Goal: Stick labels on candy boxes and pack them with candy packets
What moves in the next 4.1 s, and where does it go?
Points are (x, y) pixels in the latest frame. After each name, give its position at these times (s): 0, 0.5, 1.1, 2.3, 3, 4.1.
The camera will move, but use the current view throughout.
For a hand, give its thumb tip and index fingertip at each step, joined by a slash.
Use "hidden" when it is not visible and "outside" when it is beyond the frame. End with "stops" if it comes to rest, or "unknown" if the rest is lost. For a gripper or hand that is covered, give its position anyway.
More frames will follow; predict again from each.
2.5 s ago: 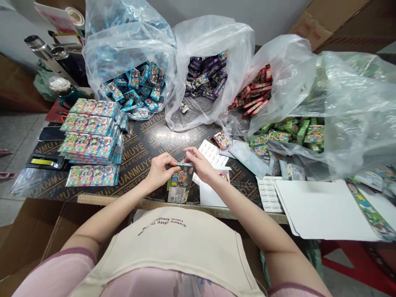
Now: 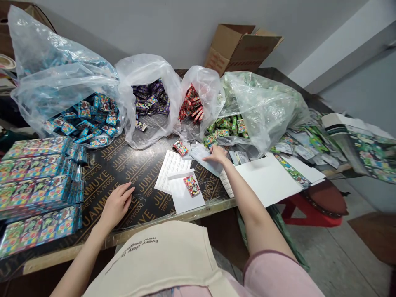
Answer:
clear candy pouch with printed card: (207, 157) (166, 168) (142, 191) (142, 189) (148, 179) (152, 194)
left hand: (130, 195)/(136, 188) (134, 171)/(153, 179) (142, 205)/(151, 194) (142, 180)/(145, 184) (141, 184)/(143, 183) (140, 182)/(143, 176)
right hand: (203, 158)/(210, 152) (178, 164)/(172, 168) (139, 181)/(138, 168) (142, 178)/(142, 175) (149, 185)/(150, 182) (158, 168)/(151, 169)

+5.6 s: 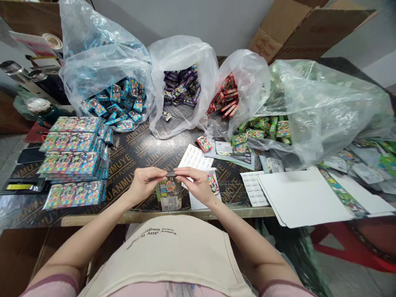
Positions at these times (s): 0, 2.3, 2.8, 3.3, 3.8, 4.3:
clear candy pouch with printed card: (170, 192) (152, 182) (152, 182) (149, 179) (138, 180) (142, 178)
handful of blue candy packets: hidden (137, 96) (156, 127) (161, 143) (170, 141) (170, 141)
left hand: (166, 179)/(169, 179) (134, 87)/(126, 87) (153, 128)/(145, 117) (155, 194)/(161, 172) (161, 169)/(157, 164) (153, 192)/(153, 165)
right hand: (177, 177)/(173, 175) (144, 83)/(136, 91) (156, 122)/(153, 119) (165, 152)/(162, 139) (159, 161)/(158, 156) (169, 178)/(167, 157)

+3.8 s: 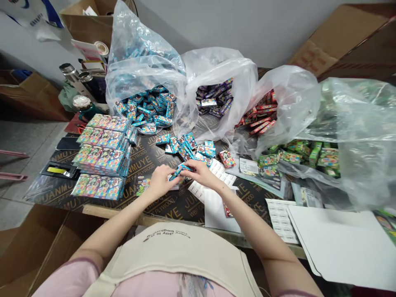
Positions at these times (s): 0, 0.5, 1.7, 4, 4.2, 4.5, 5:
clear candy pouch with printed card: (156, 185) (159, 183) (166, 184) stops
plastic bag of purple candy packets: (217, 93) (217, 93) (217, 93) (211, 97) (217, 76) (219, 73) (222, 67)
left hand: (181, 179)/(177, 173) (168, 199)/(172, 172) (215, 134)/(218, 130) (188, 105)/(191, 118) (190, 104)/(201, 108) unknown
right hand: (181, 171)/(180, 166) (188, 189)/(189, 168) (232, 81)/(252, 48) unknown

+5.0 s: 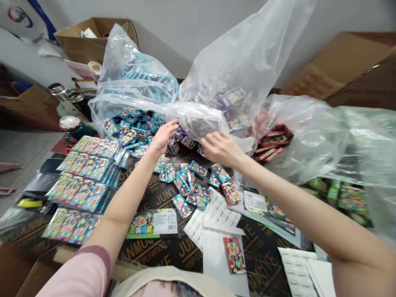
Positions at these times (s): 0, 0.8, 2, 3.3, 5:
clear candy pouch with printed card: (152, 224) (152, 224) (145, 239) (151, 231) (170, 242)
plastic bag of purple candy packets: (220, 95) (216, 105) stops
purple candy packet: hidden (172, 168) (180, 252) hidden hidden
plastic bag of red candy packets: (291, 136) (291, 136) (291, 136) (291, 136) (279, 144)
left hand: (177, 127)/(179, 122) (159, 172)/(158, 162) (184, 262)/(180, 249) (161, 246)/(171, 213) (274, 154)/(251, 129)
right hand: (212, 142)/(206, 133) (186, 159)/(185, 156) (201, 252)/(202, 219) (217, 225)/(215, 207) (308, 91)/(307, 89)

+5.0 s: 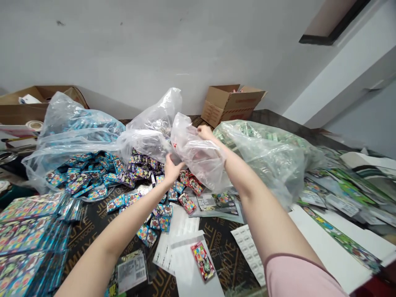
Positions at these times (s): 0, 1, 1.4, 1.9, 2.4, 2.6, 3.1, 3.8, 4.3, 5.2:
clear candy pouch with printed card: (127, 274) (127, 274) (127, 274) (127, 274) (127, 274) (127, 274) (127, 274) (127, 274) (117, 286) (114, 291)
plastic bag of red candy packets: (197, 151) (195, 134) (194, 155) (193, 130) (198, 133) stops
red candy packet: hidden hidden hidden hidden hidden hidden hidden (206, 208) (187, 217) (157, 259)
handful of green candy packets: hidden hidden hidden hidden hidden hidden (238, 172) (235, 187) (231, 189) (231, 189)
left hand: (187, 159)/(175, 146) (183, 140)/(178, 138) (179, 139)/(173, 143) (181, 112)/(175, 108) (185, 160)/(188, 148) (194, 164)/(200, 152) (180, 156)/(182, 146) (161, 190)/(163, 181) (159, 240)/(161, 227) outside/(133, 250)
right hand: (194, 119)/(195, 118) (210, 90)/(204, 97) (194, 141)/(193, 142) (193, 151)/(190, 141) unknown

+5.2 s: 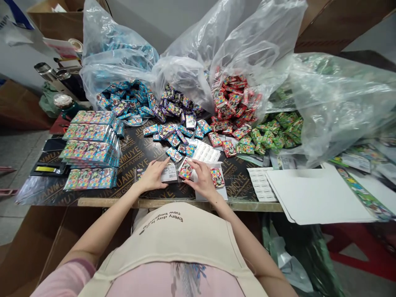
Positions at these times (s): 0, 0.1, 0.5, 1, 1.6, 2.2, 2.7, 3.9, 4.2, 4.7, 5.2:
clear candy pouch with printed card: (158, 174) (156, 173) (161, 171) (158, 176) (157, 177) (164, 175) (177, 178) (177, 177) (177, 177) (160, 174) (158, 170)
green candy packet: hidden hidden hidden (243, 147) (185, 173) (184, 169) hidden hidden hidden hidden hidden
red candy packet: (217, 177) (217, 177) (217, 177) (217, 177) (217, 177) (217, 177) (217, 177) (217, 177) (217, 177) (217, 177) (232, 176)
left hand: (165, 184)/(169, 158) (166, 184)/(171, 156) (171, 181)/(172, 153) (173, 182)/(175, 160) (180, 167)/(180, 170) (172, 184)/(175, 157) (167, 159)/(170, 163) (177, 158)/(175, 158) (180, 168)/(177, 168) (160, 155)/(157, 155) (206, 175)/(204, 178)
right hand: (185, 179)/(187, 163) (184, 182)/(184, 164) (184, 181)/(186, 160) (240, 154)/(241, 142) (189, 183)/(188, 159) (187, 184)/(187, 155) (187, 155)/(190, 151) (184, 157)/(185, 158) (186, 166)/(184, 165) (226, 159)/(226, 157) (227, 178)/(237, 166)

